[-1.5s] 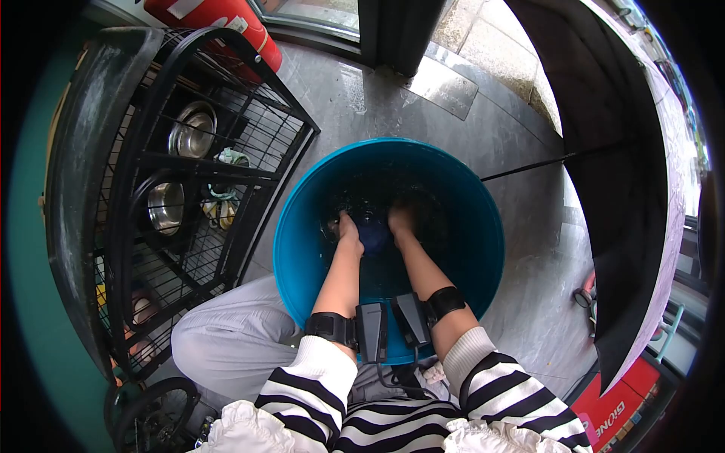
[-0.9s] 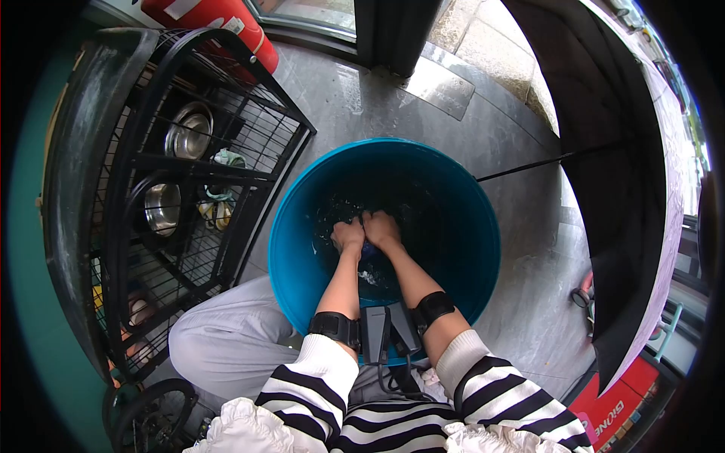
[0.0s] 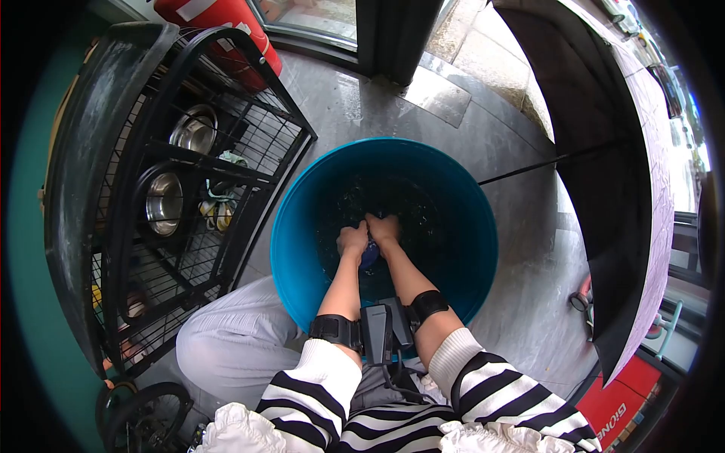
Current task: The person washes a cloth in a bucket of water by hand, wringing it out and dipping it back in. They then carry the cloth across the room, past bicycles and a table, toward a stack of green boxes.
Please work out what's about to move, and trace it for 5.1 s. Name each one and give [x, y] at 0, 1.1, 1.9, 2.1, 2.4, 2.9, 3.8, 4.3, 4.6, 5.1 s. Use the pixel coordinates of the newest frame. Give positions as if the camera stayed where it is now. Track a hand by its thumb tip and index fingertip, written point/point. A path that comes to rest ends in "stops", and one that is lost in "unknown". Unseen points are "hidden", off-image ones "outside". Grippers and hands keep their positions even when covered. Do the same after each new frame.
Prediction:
dark blue cloth: [369, 249] [372, 247] [368, 255] [369, 251] [370, 251] [371, 248] [368, 242] [391, 225] [400, 225] [395, 246]
left hand: [364, 221]/[356, 234] [361, 217]/[354, 227] [371, 232]/[355, 224] [365, 232]/[358, 225] [365, 232]/[357, 228] [363, 212]/[344, 222] [354, 215]/[337, 222] [362, 229]/[343, 219] [365, 230]/[349, 224] [405, 282]/[371, 203]
right hand: [368, 216]/[381, 221] [366, 214]/[373, 222] [358, 215]/[364, 220] [363, 213]/[367, 222] [359, 224]/[367, 225] [372, 210]/[379, 216] [371, 218]/[388, 224] [429, 228]/[427, 204] [431, 237]/[429, 216] [414, 291]/[396, 227]

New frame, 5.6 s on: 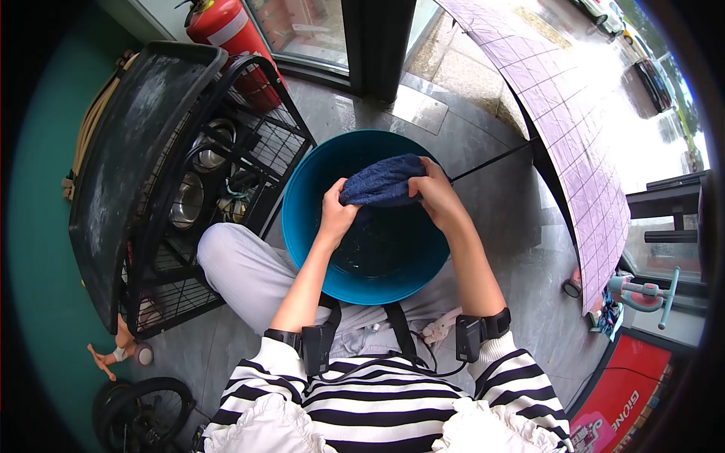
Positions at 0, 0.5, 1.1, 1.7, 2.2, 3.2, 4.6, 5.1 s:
dark blue cloth: [383, 182] [357, 193] [357, 197] [361, 200] [359, 203] [371, 208] [364, 211] [366, 213]
left hand: [365, 198]/[362, 190] [352, 193]/[360, 189] [351, 197]/[358, 193] [362, 203]/[365, 192] [359, 199]/[362, 190] [373, 192]/[374, 193] [354, 213]/[354, 207] [360, 219]/[357, 213]
right hand: [414, 190]/[412, 164] [373, 223]/[389, 161] [354, 225]/[365, 198] [357, 228]/[357, 208] [373, 228]/[375, 214] [368, 228]/[365, 221] [370, 215]/[371, 211] [373, 210]/[373, 209]

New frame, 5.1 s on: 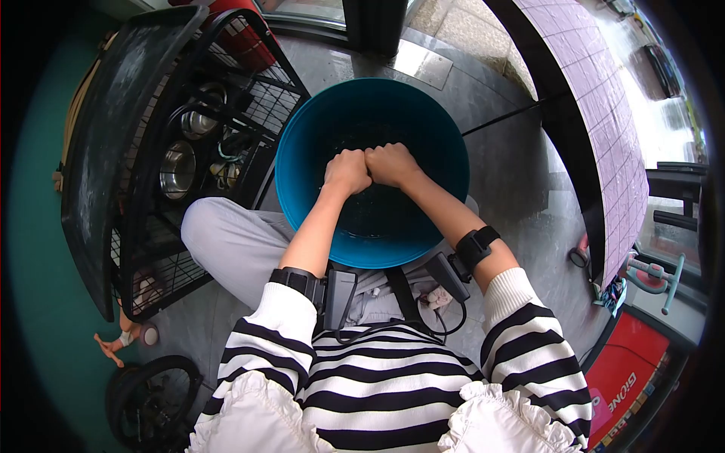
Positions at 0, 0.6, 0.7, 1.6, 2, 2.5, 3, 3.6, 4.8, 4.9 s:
dark blue cloth: [368, 169] [364, 178] [364, 178] [388, 167] [384, 169] [370, 158] [370, 165] [374, 167] stops
left hand: [361, 175]/[358, 169] [358, 186]/[359, 180] [359, 186]/[359, 179] [376, 152]/[385, 140] [367, 162]/[376, 149] [371, 164]/[367, 161] [382, 181]/[381, 179] [388, 183]/[382, 180] [386, 191]/[385, 187] [384, 185]/[385, 184]
right hand: [376, 165]/[376, 164] [372, 178]/[375, 176] [374, 179]/[375, 174] [386, 180]/[393, 180] [382, 199]/[394, 189] [378, 153]/[381, 150] [379, 158]/[382, 152] [382, 160]/[386, 154] [384, 168]/[385, 161] [386, 166]/[387, 158]

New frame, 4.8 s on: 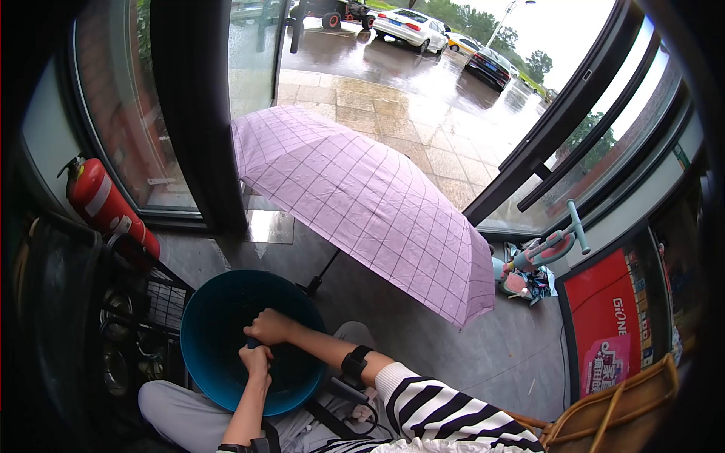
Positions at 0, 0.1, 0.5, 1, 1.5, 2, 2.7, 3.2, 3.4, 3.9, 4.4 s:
dark blue cloth: [254, 343] [253, 340] [261, 337] [266, 327] [261, 304] [260, 337] [304, 308] outside hidden hidden hidden
left hand: [267, 353]/[264, 351] [263, 349]/[263, 348] [262, 350]/[250, 328] [260, 356]/[253, 347] [266, 379]/[251, 344] [188, 375]/[201, 360] unknown
right hand: [257, 338]/[256, 332] [258, 336]/[256, 329] [275, 344]/[272, 328] [271, 340]/[277, 316] [254, 315]/[282, 307] [245, 319]/[276, 354] [283, 287]/[307, 318] unknown

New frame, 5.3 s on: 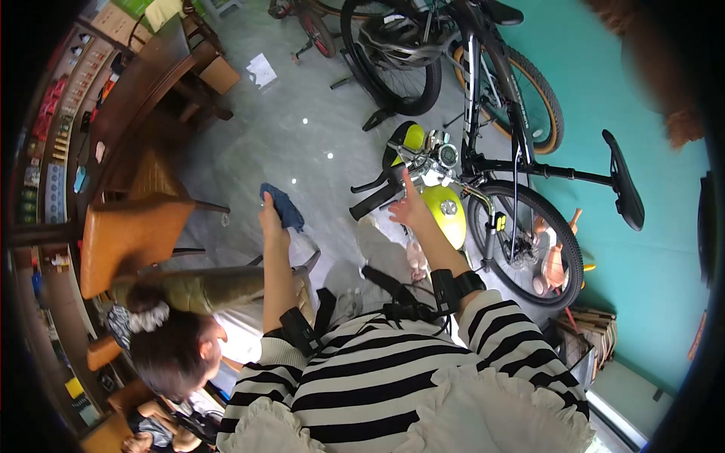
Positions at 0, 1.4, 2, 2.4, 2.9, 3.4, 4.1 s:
dark blue cloth: [282, 207] [301, 95] [289, 78] [245, 74] [215, 40] [179, 9] outside
left hand: [267, 192]/[281, 193] [298, 81]/[303, 90] [291, 65]/[293, 76] [239, 64]/[244, 71] [207, 36]/[216, 37] [180, 5]/[182, 8] outside
right hand: [404, 171]/[397, 202] [409, 152]/[406, 160] [409, 158]/[406, 165] [405, 164]/[401, 167] [312, 37]/[321, 41] outside outside

